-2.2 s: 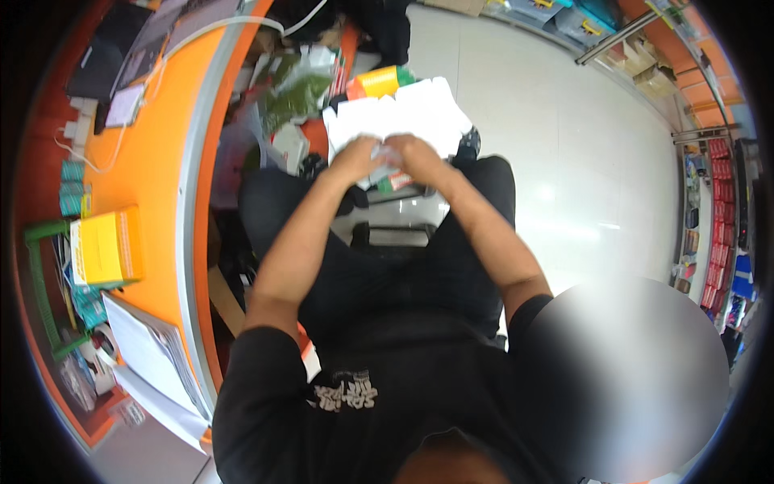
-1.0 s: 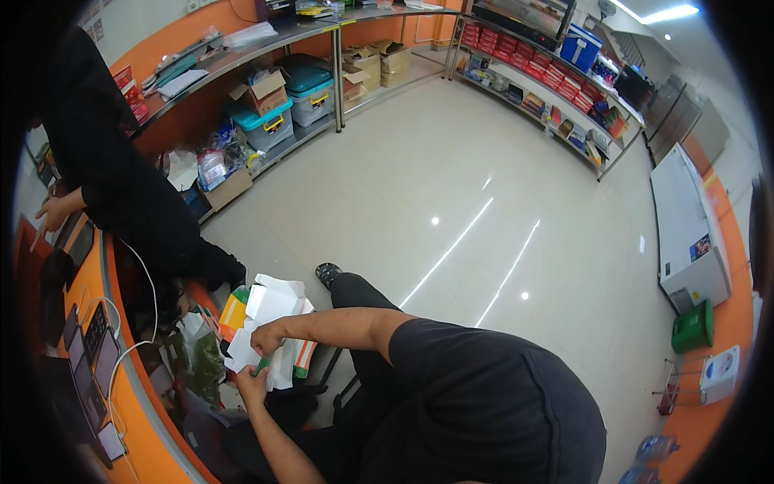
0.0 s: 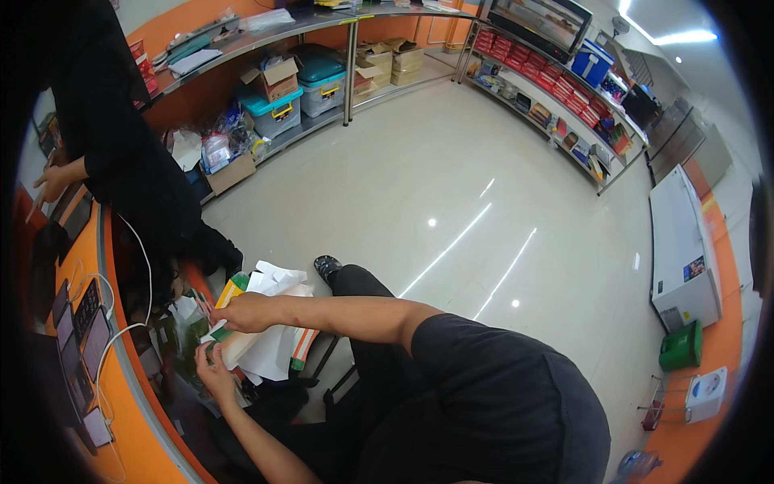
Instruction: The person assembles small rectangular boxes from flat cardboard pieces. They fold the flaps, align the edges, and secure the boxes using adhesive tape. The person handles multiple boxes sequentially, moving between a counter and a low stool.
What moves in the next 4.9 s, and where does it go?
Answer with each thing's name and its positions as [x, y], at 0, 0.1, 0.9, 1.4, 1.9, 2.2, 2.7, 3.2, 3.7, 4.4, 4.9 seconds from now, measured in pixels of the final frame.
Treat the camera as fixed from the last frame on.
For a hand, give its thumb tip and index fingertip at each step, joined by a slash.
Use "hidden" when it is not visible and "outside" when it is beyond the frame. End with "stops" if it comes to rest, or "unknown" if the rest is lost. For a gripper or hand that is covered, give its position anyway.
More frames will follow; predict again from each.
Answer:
orange, yellow and green cardboard food box: [236, 339] [232, 331] [288, 274] [277, 286] [268, 177] [346, 92] [489, 81] [566, 78] [630, 122] [681, 174] [680, 158]
left hand: [217, 345]/[211, 343] [213, 340]/[206, 338] [269, 353]/[246, 343] [224, 259]/[224, 260] [266, 176]/[263, 174] [344, 90]/[339, 92] [496, 73]/[485, 79] [559, 76]/[550, 82] [632, 122]/[631, 124] [688, 180]/[688, 182] [683, 163]/[683, 163]
right hand: [228, 330]/[224, 324] [225, 327]/[221, 319] [246, 282]/[234, 276] [258, 249]/[253, 242] [285, 167]/[283, 156] [364, 91]/[363, 81] [491, 85]/[490, 84] [579, 88]/[587, 86] [642, 136]/[640, 135] [689, 183]/[688, 184] [685, 162]/[685, 163]

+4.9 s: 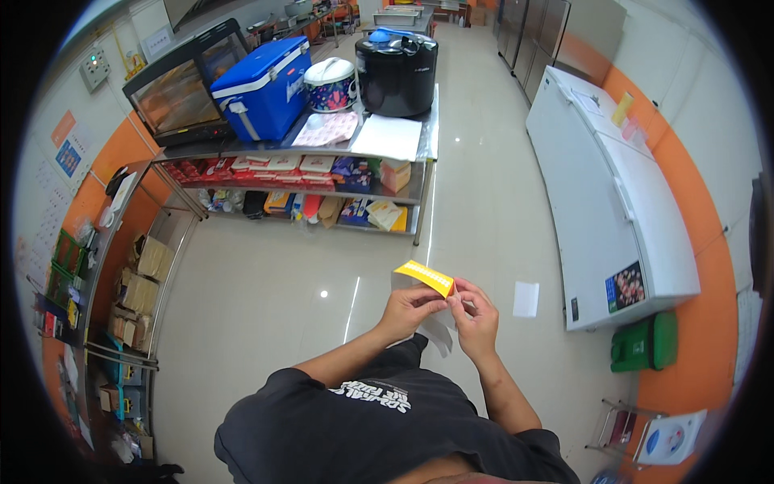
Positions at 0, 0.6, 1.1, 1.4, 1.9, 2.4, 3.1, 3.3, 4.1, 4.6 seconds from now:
orange, yellow and green cardboard food box: [427, 294] [531, 141] [484, 71] [467, 54] [443, 46] [389, 33] [350, 22] [335, 19] [307, 22] [292, 27]
left hand: [445, 307]/[450, 294] [543, 148]/[544, 145] [483, 71]/[482, 74] [465, 53]/[465, 54] [455, 48]/[450, 47] [394, 34]/[393, 36] [353, 21]/[353, 23] [338, 19]/[337, 22] [302, 20]/[305, 21] [298, 26]/[293, 28]
right hand: [453, 299]/[453, 296] [548, 151]/[546, 150] [497, 79]/[496, 73] [475, 61]/[477, 57] [451, 45]/[451, 47] [395, 29]/[394, 31] [354, 19]/[354, 20] [339, 16]/[339, 17] [313, 21]/[309, 18] [299, 25]/[295, 24]

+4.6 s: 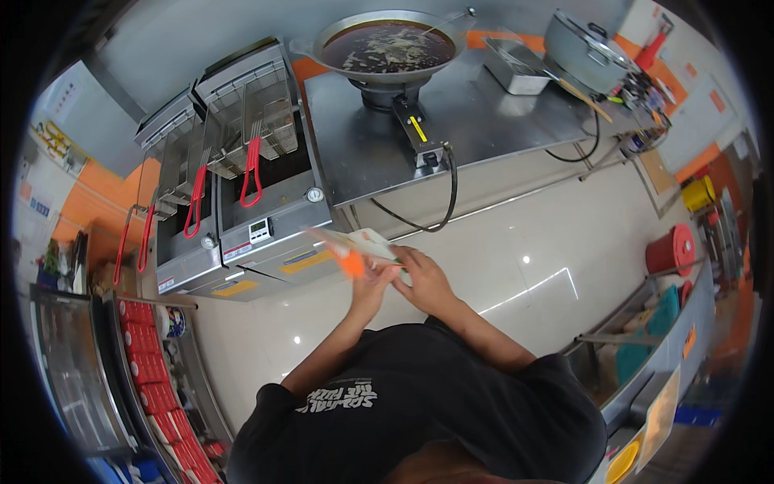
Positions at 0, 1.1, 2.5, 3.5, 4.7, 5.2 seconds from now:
orange, yellow and green cardboard food box: [360, 252] [346, 324] [397, 231] [549, 117] [480, 231] [481, 240]
rectangular steel pan: [516, 69] [516, 69] [516, 69] [516, 69] [516, 69] [520, 51]
left hand: [395, 270]/[380, 244] [358, 312]/[352, 313] [417, 216]/[393, 221] [520, 135]/[504, 133] [485, 234]/[474, 234] [482, 243]/[477, 242]
right hand: [395, 279]/[395, 247] [447, 156]/[436, 162] [445, 227]/[438, 208] [544, 106]/[536, 104] [546, 82]/[540, 89] [526, 70]/[524, 72]

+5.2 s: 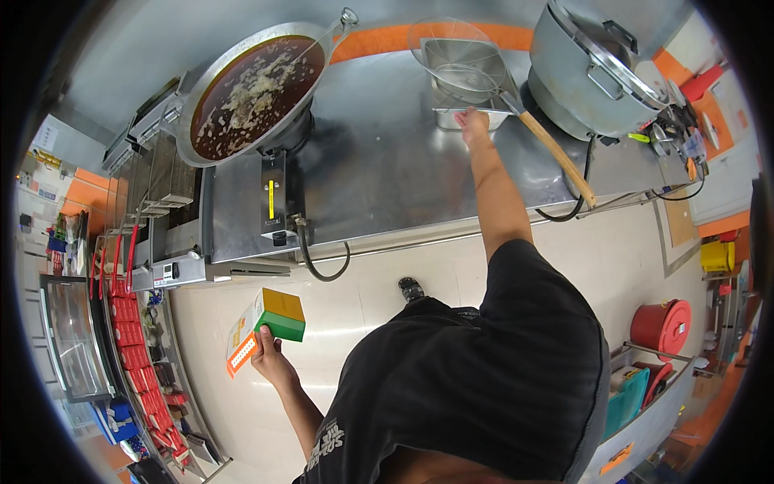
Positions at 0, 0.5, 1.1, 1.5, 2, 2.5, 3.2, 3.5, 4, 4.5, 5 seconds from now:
orange, yellow and green cardboard food box: [266, 324] [266, 326] [264, 351] [283, 344] [273, 338] [277, 335] [287, 330] [287, 335] [250, 344] [239, 367] [234, 405]
rectangular steel pan: [469, 77] [433, 108] [390, 124] [390, 124] [409, 104] [410, 103] [410, 113] stops
wire strainer with wooden handle: [501, 92] [470, 120] [433, 134] [433, 134] [450, 121] [449, 118] [433, 124] [425, 128] [420, 135] stops
left hand: [262, 328]/[266, 324] [261, 330]/[264, 324] [250, 358]/[255, 351] [295, 357]/[294, 351] [289, 353]/[288, 346] [296, 345]/[296, 340] [305, 343]/[306, 335] [303, 346]/[303, 339] [284, 357]/[279, 351] [241, 425]/[221, 415] [212, 447]/[199, 437]
right hand: [468, 105]/[466, 106] [425, 133]/[427, 135] [393, 157]/[390, 163] [286, 318]/[282, 301] [422, 134]/[422, 138] [423, 128]/[425, 136] [452, 181]/[471, 172] [429, 182]/[454, 166] [263, 360]/[261, 338] [227, 349]/[225, 341] [224, 393]/[219, 385]

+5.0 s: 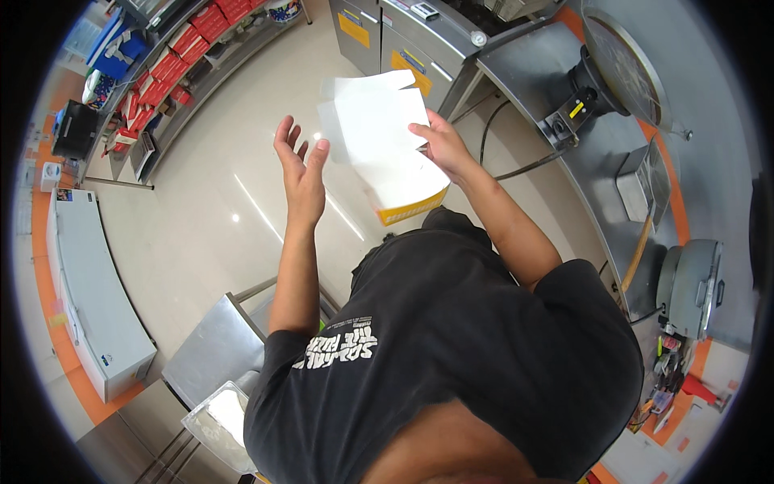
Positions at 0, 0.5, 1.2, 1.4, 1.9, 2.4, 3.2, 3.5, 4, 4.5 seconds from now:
orange, yellow and green cardboard food box: [385, 145] [318, 126] [266, 57] [289, 29] [304, 33] [298, 36] [229, 41] [192, 54] [183, 100] [146, 105]
left hand: [324, 143]/[301, 116] [277, 121]/[290, 110] [243, 54]/[243, 58] [242, 44]/[241, 51] [294, 22]/[296, 23] [302, 26]/[307, 23] [238, 28]/[245, 24] [209, 46]/[213, 38] [163, 100]/[163, 92] [127, 111]/[133, 109]
right hand: [408, 126]/[400, 114] [331, 104]/[323, 100] [278, 27]/[279, 22] [297, 18]/[295, 10] [317, 17]/[318, 14] [309, 17]/[310, 15] [241, 24]/[241, 19] [208, 33]/[209, 29] [163, 98]/[167, 98] [134, 100]/[136, 98]

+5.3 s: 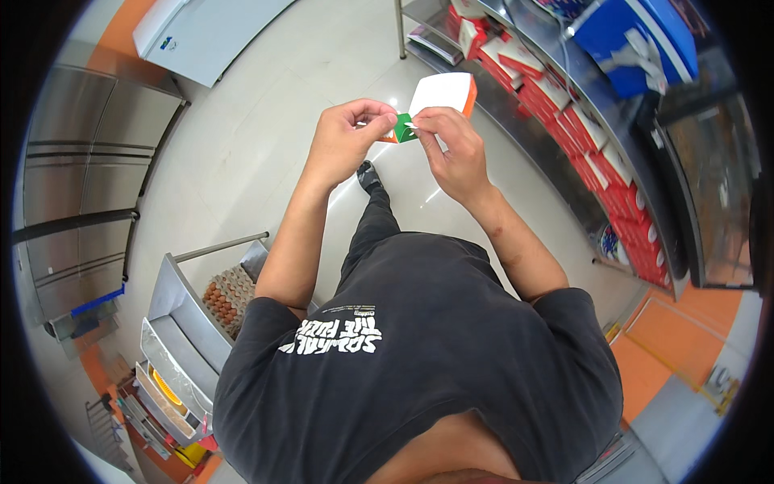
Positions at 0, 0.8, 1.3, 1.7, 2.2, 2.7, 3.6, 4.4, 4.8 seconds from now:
orange, yellow and green cardboard food box: [426, 111] outside outside outside outside outside outside hidden hidden
left hand: [394, 117]/[393, 116] outside outside outside outside outside unknown
right hand: [418, 131]/[420, 126] outside outside outside outside outside unknown

